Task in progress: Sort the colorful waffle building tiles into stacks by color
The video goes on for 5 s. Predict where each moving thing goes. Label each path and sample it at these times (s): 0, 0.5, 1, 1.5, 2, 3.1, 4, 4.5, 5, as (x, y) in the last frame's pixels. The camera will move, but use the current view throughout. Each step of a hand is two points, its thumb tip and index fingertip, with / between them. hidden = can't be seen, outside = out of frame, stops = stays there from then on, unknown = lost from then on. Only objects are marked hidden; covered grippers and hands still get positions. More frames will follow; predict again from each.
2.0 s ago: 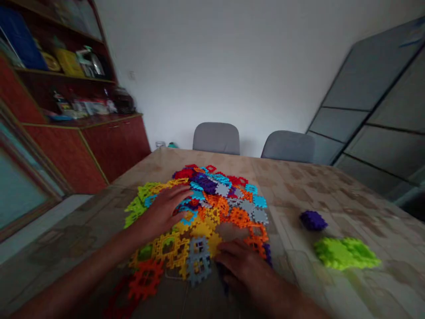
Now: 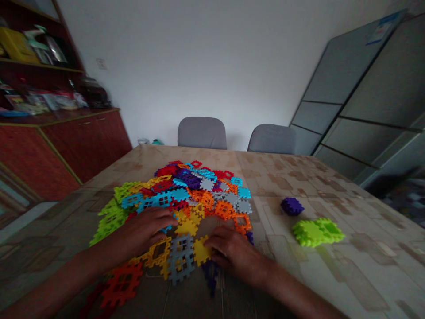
light blue arch tile: (170, 222) (174, 225) (179, 248) (179, 246) (175, 238) (195, 283) (179, 303) stops
purple triangle tile: (250, 237) hidden hidden hidden hidden hidden (233, 243) (237, 234) (248, 250)
solid yellow square tile: (202, 250) (196, 243) stops
left hand: (165, 230)/(177, 227) (168, 236)/(183, 227) (177, 255)/(193, 239) (175, 263)/(195, 229) (172, 255)/(190, 221) (189, 301)/(206, 264) (175, 247)/(188, 237) (169, 240)/(184, 228) (168, 238)/(181, 226)
right hand: (211, 256)/(203, 253) (220, 244)/(209, 242) (219, 247)/(210, 239) (215, 254)/(205, 243) (223, 242)/(213, 241) (249, 233)/(238, 225) (233, 254)/(221, 230) (243, 241)/(229, 231) (256, 259)/(236, 252)

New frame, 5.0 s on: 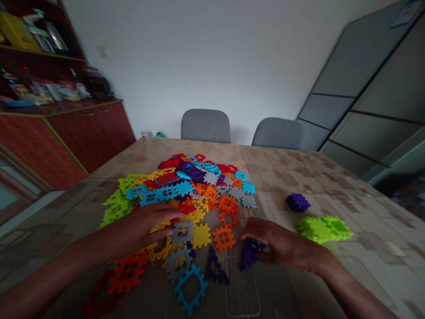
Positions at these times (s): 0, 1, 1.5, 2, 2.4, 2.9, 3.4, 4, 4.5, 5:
purple triangle tile: (215, 268) (207, 273) (235, 253) (253, 247) (253, 254) (253, 247) (252, 250) (265, 245) (269, 242) (278, 226)
purple triangle tile: (248, 258) (248, 258) (248, 258) (248, 258) (248, 258) (249, 258) (247, 259) (261, 245) stops
purple triangle tile: (254, 245) (250, 253) (250, 253) (250, 253) (250, 253) (250, 253) (248, 254) (261, 243) stops
purple triangle tile: (191, 252) (191, 252) (191, 252) (191, 252) (175, 265) (169, 262) (170, 259) (191, 262) (220, 290) (220, 290)
left hand: (173, 229)/(186, 218) (140, 227)/(151, 222) (184, 257)/(191, 257) (183, 253)/(176, 260) (176, 253)/(175, 257) (170, 266)/(178, 254) (165, 262)/(186, 245) (190, 264)/(214, 246) (235, 272)/(250, 269) (251, 254)/(255, 243)
right hand: (261, 253)/(240, 246) (219, 289)/(206, 269) (249, 266)/(228, 243) (262, 256)/(250, 235) (270, 266)/(245, 245) (262, 251)/(249, 242) (263, 257)/(246, 244) (272, 249)/(258, 239) (276, 246)/(261, 236) (285, 229)/(275, 218)

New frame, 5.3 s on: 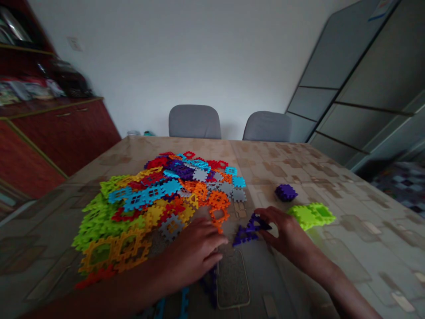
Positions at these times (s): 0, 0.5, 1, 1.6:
purple triangle tile: (258, 223) (245, 234) (243, 235) hidden
purple triangle tile: (211, 285) (210, 284) (220, 261) (244, 234)
left hand: (220, 256)/(227, 249) (203, 281)/(216, 280) (206, 263)/(225, 247) (233, 244)/(241, 224)
right hand: (263, 229)/(253, 216) (256, 242)/(240, 227) (255, 231)/(247, 222) (260, 232)/(249, 220)

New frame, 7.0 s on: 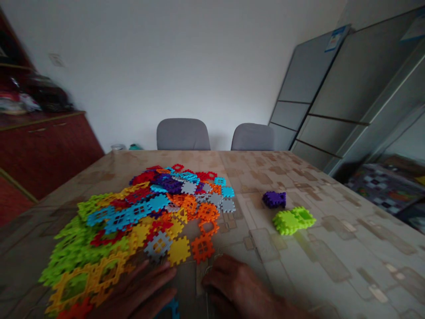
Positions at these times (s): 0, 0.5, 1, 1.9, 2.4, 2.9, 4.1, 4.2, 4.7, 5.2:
light blue arch tile: (170, 309) (170, 309) (186, 296) (202, 261) (194, 261) stops
grey window tile: hidden outside outside (162, 315) outside outside (178, 305) (177, 306) (176, 312) (168, 306)
grey window tile: (158, 245) (158, 245) (158, 245) (163, 247) (145, 257) (149, 262) (176, 300) (174, 298) (175, 308) (168, 302)
right hand: (211, 294)/(206, 297) (204, 306)/(192, 281) (193, 318)/(187, 282) (214, 250)/(208, 251) outside outside/(167, 312) (209, 269)/(204, 251) (208, 263)/(205, 252) (212, 251)/(209, 253) (213, 250)/(211, 254)

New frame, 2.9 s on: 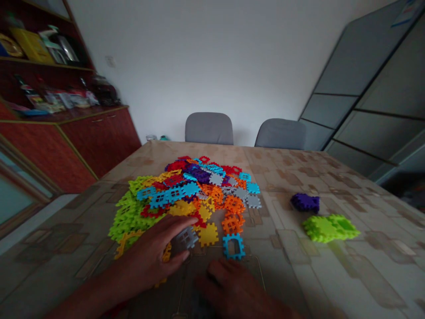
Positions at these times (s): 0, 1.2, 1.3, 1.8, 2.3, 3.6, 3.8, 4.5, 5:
grey window tile: (199, 297) (209, 280) (208, 279) (210, 284) (206, 275) stops
grey window tile: (187, 237) (208, 275) (206, 272) (210, 280) (205, 272) stops
solid grey square tile: (254, 201) (254, 201) (254, 201) (254, 201) (254, 201) (253, 219) (253, 222) stops
solid grey square tile: (241, 193) (241, 193) (241, 193) (241, 193) (241, 193) (241, 193) (241, 193) (251, 203) (255, 219)
left hand: (179, 246)/(196, 221) (196, 296)/(222, 254) (194, 290)/(216, 245) (192, 293)/(228, 263) (201, 308)/(221, 257) (195, 293)/(220, 253) (196, 291)/(220, 251) (197, 292)/(217, 253) (198, 293)/(217, 255)
right hand: outside/(198, 282) (235, 255)/(230, 239) (234, 251)/(232, 240) (238, 241)/(236, 242) (239, 240)/(237, 243) (253, 227)/(241, 204) (249, 210)/(242, 193) (255, 213)/(247, 192) (257, 233)/(246, 207)

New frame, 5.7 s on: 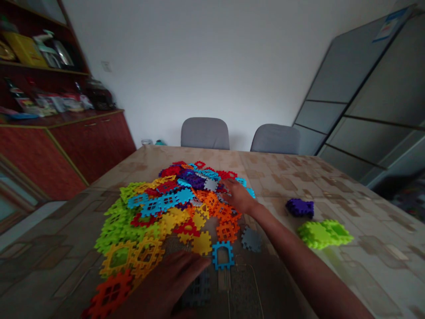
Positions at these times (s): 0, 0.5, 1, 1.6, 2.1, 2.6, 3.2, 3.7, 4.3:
grey window tile: hidden hidden hidden hidden hidden (201, 222) (193, 244) (191, 259) (187, 282)
solid grey square tile: (211, 184) (219, 190) (251, 234) (251, 239) (251, 245) stops
left hand: (189, 311)/(211, 264) (188, 308)/(208, 265) (187, 268)/(202, 244) (204, 175)/(203, 168) (208, 179)/(208, 174) (200, 213)/(206, 212) (191, 237)/(206, 244) (176, 254)/(202, 239) (167, 302)/(204, 264)
right hand: (217, 196)/(215, 188) (217, 198)/(214, 188) (258, 242)/(249, 221) (258, 257)/(243, 228) (257, 268)/(241, 233) (254, 264)/(241, 232) stops

